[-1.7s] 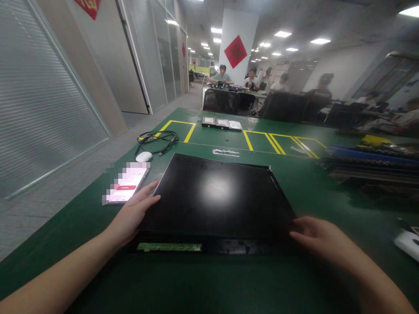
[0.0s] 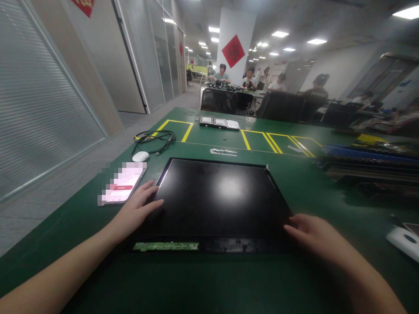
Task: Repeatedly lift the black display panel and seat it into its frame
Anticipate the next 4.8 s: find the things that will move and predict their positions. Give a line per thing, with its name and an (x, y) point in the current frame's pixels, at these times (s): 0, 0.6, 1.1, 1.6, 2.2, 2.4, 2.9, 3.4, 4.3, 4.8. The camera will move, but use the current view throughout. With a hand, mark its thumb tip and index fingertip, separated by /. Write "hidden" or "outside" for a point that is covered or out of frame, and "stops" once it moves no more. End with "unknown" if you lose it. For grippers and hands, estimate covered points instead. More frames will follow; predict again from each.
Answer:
left hand: (161, 198)/(162, 187) (163, 223)/(172, 203) (153, 233)/(169, 216) (156, 232)/(170, 214) (151, 212)/(155, 201) (148, 212)/(155, 201) (147, 211)/(157, 205) (147, 211)/(158, 206) (150, 192)/(157, 182) (156, 192)/(156, 182)
right hand: (285, 224)/(286, 227) (285, 224)/(285, 225) (279, 221)/(273, 206) (275, 227)/(268, 208) (283, 216)/(280, 205) (284, 217)/(282, 208) (289, 217)/(283, 207) (295, 217)/(283, 206) (291, 213)/(283, 208) (291, 213)/(283, 209)

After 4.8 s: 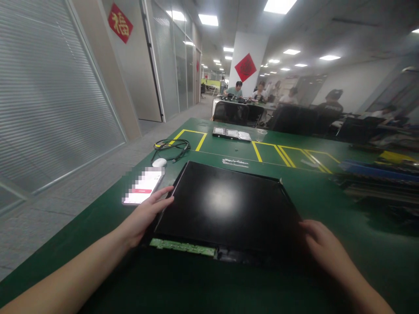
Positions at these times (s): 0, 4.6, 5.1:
black display panel: (230, 207) (275, 203) (244, 214)
left hand: (175, 197)/(174, 188) (163, 189)/(182, 187) (165, 195)/(174, 184)

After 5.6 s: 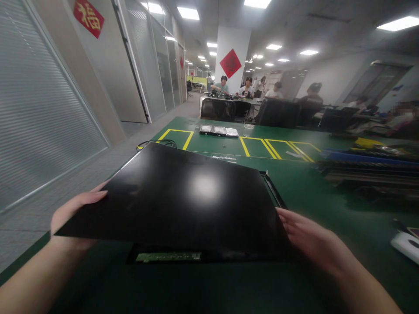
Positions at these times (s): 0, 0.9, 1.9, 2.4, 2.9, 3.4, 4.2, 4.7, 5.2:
black display panel: (193, 197) (205, 200) (201, 196) (208, 201) (212, 202) (213, 202) stops
right hand: (293, 220)/(274, 209) (293, 212)/(290, 203) (290, 213)/(287, 208) (292, 213)/(291, 213) (291, 212)/(291, 214) (290, 215)/(290, 217) (287, 216)/(287, 218) stops

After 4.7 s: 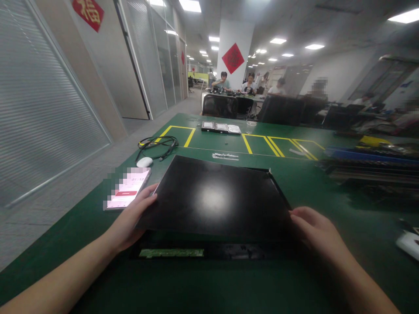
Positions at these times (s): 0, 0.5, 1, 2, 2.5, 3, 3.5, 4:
left hand: (163, 192)/(165, 183) (163, 193)/(165, 183) (165, 195)/(166, 184) (165, 196)/(166, 185) (165, 198)/(165, 187) (167, 199)/(166, 187) stops

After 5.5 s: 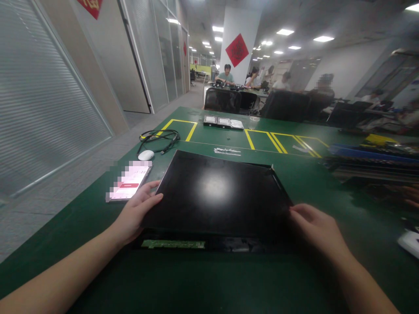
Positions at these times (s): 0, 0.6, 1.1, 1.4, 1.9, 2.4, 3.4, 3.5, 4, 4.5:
left hand: (169, 197)/(166, 182) (169, 196)/(166, 182) (166, 198)/(162, 184) (168, 195)/(165, 182) (168, 194)/(168, 180) (166, 192)/(168, 178) (167, 199)/(169, 191) (167, 200)/(169, 191) (167, 202)/(168, 194) (162, 196)/(168, 196)

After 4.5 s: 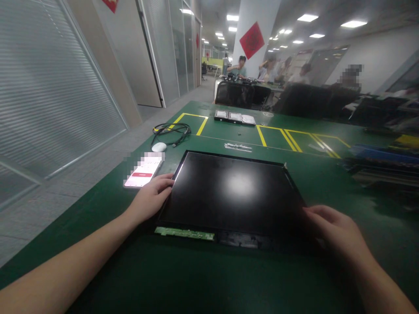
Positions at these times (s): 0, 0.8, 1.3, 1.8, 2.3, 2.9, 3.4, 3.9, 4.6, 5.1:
left hand: (174, 187)/(179, 187) (173, 187)/(178, 188) (172, 187)/(176, 188) (171, 186)/(175, 188) (171, 187)/(176, 186) (177, 219)/(186, 200) (174, 223)/(188, 207) (176, 222)/(188, 209) (176, 195)/(176, 179) (169, 192)/(178, 183)
right hand: (305, 211)/(305, 214) (305, 211)/(305, 213) (304, 211)/(305, 214) (305, 210)/(305, 213) (304, 211)/(304, 213) (304, 212)/(304, 213) (307, 215)/(304, 210) (308, 216)/(302, 210) (305, 212)/(303, 203) (302, 214)/(298, 206)

